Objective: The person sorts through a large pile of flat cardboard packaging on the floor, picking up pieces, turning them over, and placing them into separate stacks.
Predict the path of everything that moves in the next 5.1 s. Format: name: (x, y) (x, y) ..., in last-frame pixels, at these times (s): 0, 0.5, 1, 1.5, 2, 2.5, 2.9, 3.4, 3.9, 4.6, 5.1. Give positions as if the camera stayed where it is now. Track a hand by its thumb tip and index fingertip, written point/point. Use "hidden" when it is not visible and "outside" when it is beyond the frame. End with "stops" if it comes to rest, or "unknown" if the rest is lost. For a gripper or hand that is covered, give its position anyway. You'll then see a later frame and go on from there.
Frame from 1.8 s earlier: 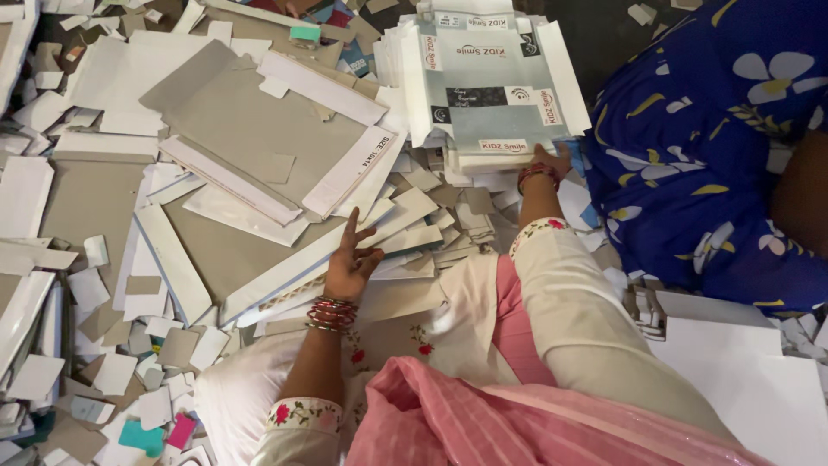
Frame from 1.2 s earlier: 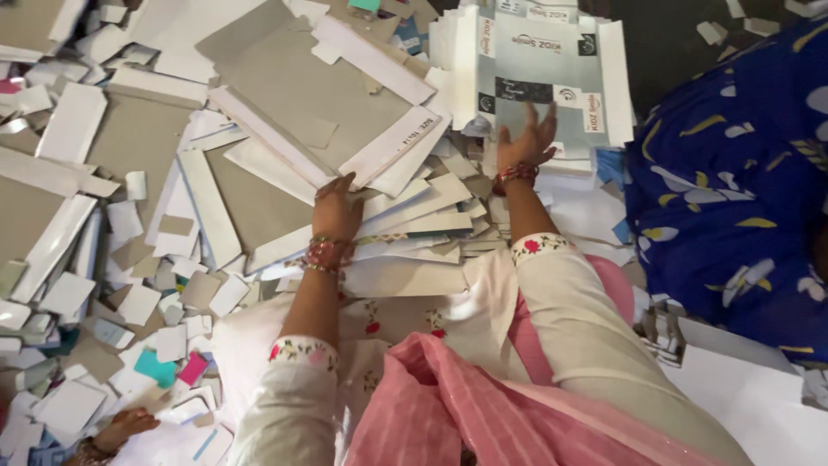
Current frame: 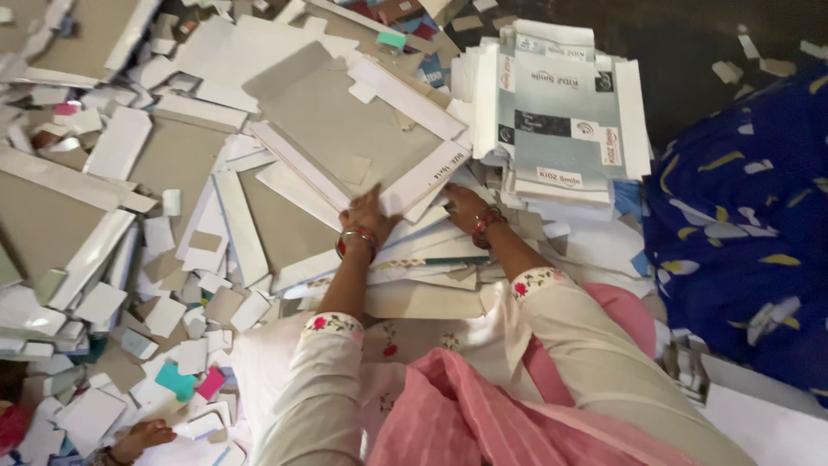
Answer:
grey cardboard box blanks with white flaps marked SIZE 10x14: (356, 127) (357, 131) (337, 135) (362, 147) (398, 180) (406, 185) (410, 175) (391, 167) (360, 150) (366, 155) (344, 162)
left hand: (403, 219)/(376, 184) (402, 220)/(399, 178) (376, 213)/(384, 202) (391, 208)/(388, 192) (388, 212)/(390, 199) (398, 206)/(401, 194) (403, 204)/(404, 191) (393, 209)/(396, 196) (381, 207)/(394, 191) (380, 237)/(389, 233) (364, 221)/(355, 207)
right hand: (448, 214)/(439, 189) (450, 207)/(438, 182) (519, 138)/(520, 133) (572, 188)/(576, 185) (552, 232)/(557, 229) (560, 239)/(568, 237) (548, 239)/(557, 238) (547, 229)/(558, 228) (573, 151)/(577, 151) (464, 199)/(455, 182) (432, 222)/(441, 196)

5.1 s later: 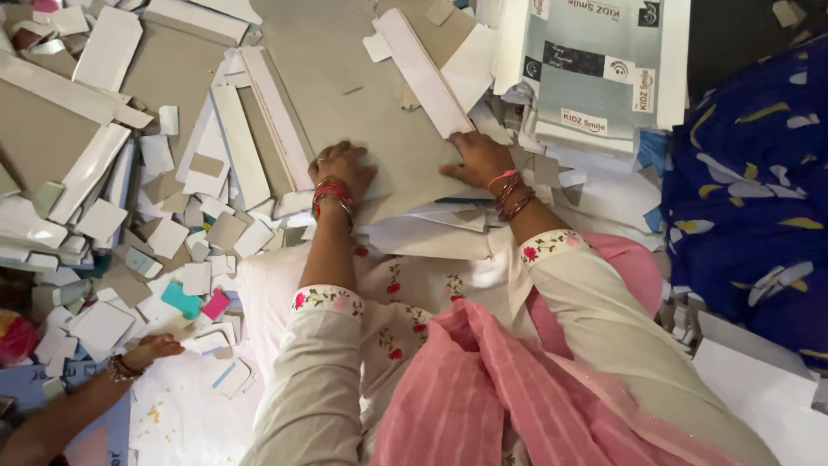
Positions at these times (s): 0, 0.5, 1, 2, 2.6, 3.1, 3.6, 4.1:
grey cardboard box blanks with white flaps marked SIZE 10x14: (352, 97) (351, 94) (367, 90) (364, 64) (350, 72) (353, 85) (346, 93) (351, 97)
left hand: (371, 165)/(362, 150) (372, 170)/(363, 147) (343, 140)/(339, 126) (309, 133)/(332, 153) (392, 145)/(399, 152) (394, 158)/(393, 153) (389, 159)/(398, 168) (399, 156)/(406, 172)
right hand: (444, 171)/(456, 143) (452, 143)/(452, 132) (473, 129)/(474, 135) (463, 102)/(454, 108) (422, 148)/(418, 133) (425, 150)/(418, 153) (419, 151)/(409, 157) (419, 161)/(410, 171)

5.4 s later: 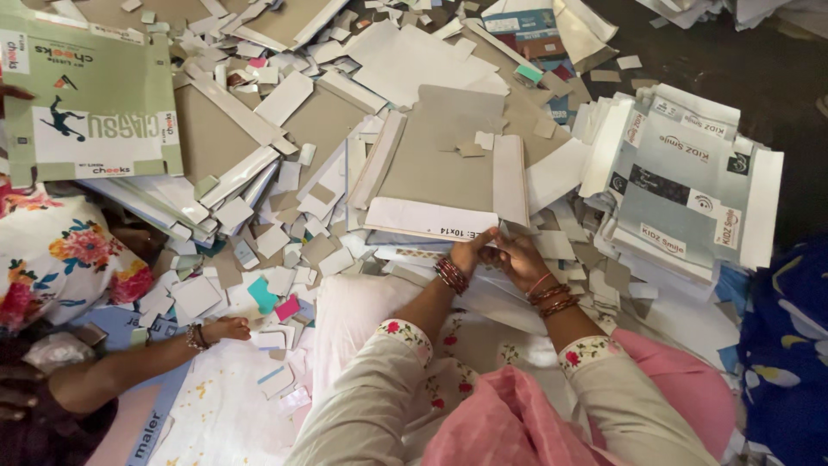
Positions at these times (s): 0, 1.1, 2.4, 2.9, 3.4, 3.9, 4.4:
grey cardboard box blanks with white flaps marked SIZE 10x14: (440, 166) (438, 152) (494, 149) (596, 158) (559, 133) (564, 143) (596, 168)
left hand: (490, 229)/(492, 238) (473, 217)/(481, 217) (499, 276)/(503, 265) (451, 213)/(447, 205) (444, 201)/(450, 201) (459, 216)/(445, 204) (478, 221)/(455, 211)
right hand: (498, 233)/(497, 249) (483, 257)/(482, 255) (558, 205)/(562, 213) (622, 198)/(644, 201) (634, 193)/(649, 185) (657, 189)/(668, 186) (660, 199)/(701, 191)

